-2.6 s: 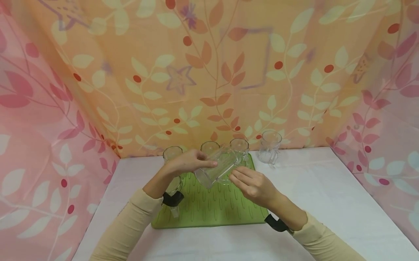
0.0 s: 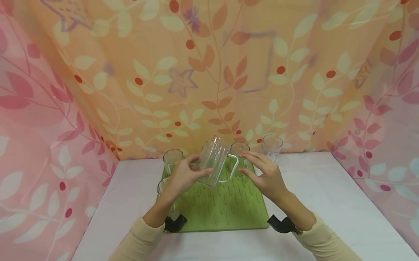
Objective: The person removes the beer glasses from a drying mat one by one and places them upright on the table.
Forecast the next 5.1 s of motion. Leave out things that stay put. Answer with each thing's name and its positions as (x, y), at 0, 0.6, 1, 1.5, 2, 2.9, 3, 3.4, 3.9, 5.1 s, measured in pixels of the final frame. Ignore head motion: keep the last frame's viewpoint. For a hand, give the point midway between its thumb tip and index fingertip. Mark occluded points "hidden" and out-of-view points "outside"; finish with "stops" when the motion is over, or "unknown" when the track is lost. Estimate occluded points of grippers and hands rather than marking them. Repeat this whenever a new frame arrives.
clear glass beer mug: (213, 162) (215, 163) (215, 166) (215, 165) (215, 166) (216, 168) (217, 169) (218, 169) (216, 165) (238, 146)
left hand: (205, 163) (208, 166) (209, 169) (209, 171) (210, 173) (212, 175) (213, 175) (213, 175) (211, 174) (203, 179)
right hand: (240, 164) (243, 163) (242, 165) (239, 168) (239, 167) (240, 169) (240, 168) (240, 168) (239, 165) (261, 151)

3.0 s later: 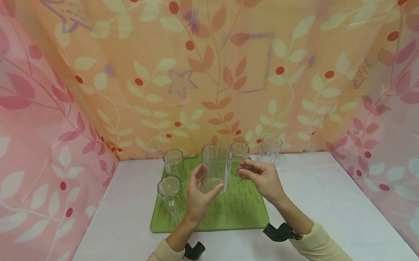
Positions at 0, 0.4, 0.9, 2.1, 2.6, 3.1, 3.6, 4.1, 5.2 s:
clear glass beer mug: (217, 168) (217, 168) (215, 165) (237, 146) (251, 136) (270, 127) (280, 124) (293, 121) (300, 135)
left hand: (212, 175) (213, 175) (211, 174) (203, 178) (186, 181) (166, 182) (152, 189) (144, 195) (161, 216)
right hand: (239, 168) (239, 168) (239, 164) (260, 151) (274, 143) (290, 134) (302, 130) (312, 130) (315, 143)

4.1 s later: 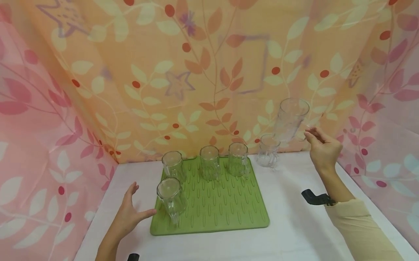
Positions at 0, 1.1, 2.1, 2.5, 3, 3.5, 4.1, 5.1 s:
clear glass beer mug: (290, 120) (297, 134) (290, 148) stops
left hand: (143, 198) (161, 218) (159, 222) stops
right hand: (309, 129) (312, 142) (303, 155) (299, 158) (299, 159) (299, 161) (251, 178) (181, 210)

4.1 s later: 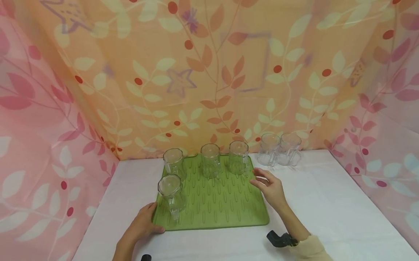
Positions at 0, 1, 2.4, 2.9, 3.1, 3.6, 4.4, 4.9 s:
clear glass beer mug: (173, 194) (173, 194) (174, 192) (176, 190) (179, 190) (186, 190) (204, 181) (219, 173)
right hand: (252, 176) (182, 207) (173, 212) (184, 201) (189, 197) (198, 190) (218, 181) (235, 175)

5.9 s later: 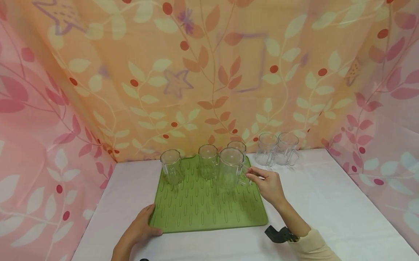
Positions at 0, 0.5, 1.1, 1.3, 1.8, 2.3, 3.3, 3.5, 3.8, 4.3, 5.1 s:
clear glass beer mug: (230, 169) (232, 168) (230, 164) (230, 163) (228, 163) (227, 168) (221, 175) (220, 177) (219, 179) stops
right hand: (247, 173) (248, 173) (248, 172) (248, 173) (249, 173) (245, 178) (239, 188) (238, 189) (236, 191) (235, 192) (231, 195)

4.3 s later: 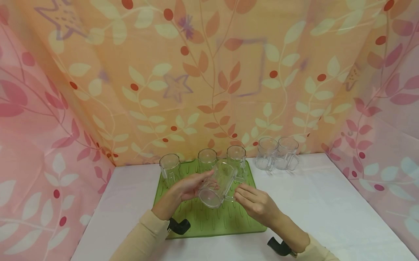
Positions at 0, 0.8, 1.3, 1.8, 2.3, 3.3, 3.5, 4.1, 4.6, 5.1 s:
clear glass beer mug: (217, 185) (216, 185) (215, 185) (215, 187) (216, 192) (218, 196) (218, 196) (219, 196) (220, 195) (226, 187)
left hand: (214, 177) (214, 179) (212, 181) (212, 183) (212, 186) (213, 191) stops
right hand: (234, 197) (231, 200) (234, 194) (241, 185) (243, 184) (238, 188) (238, 189) (239, 191) (240, 187) (247, 181)

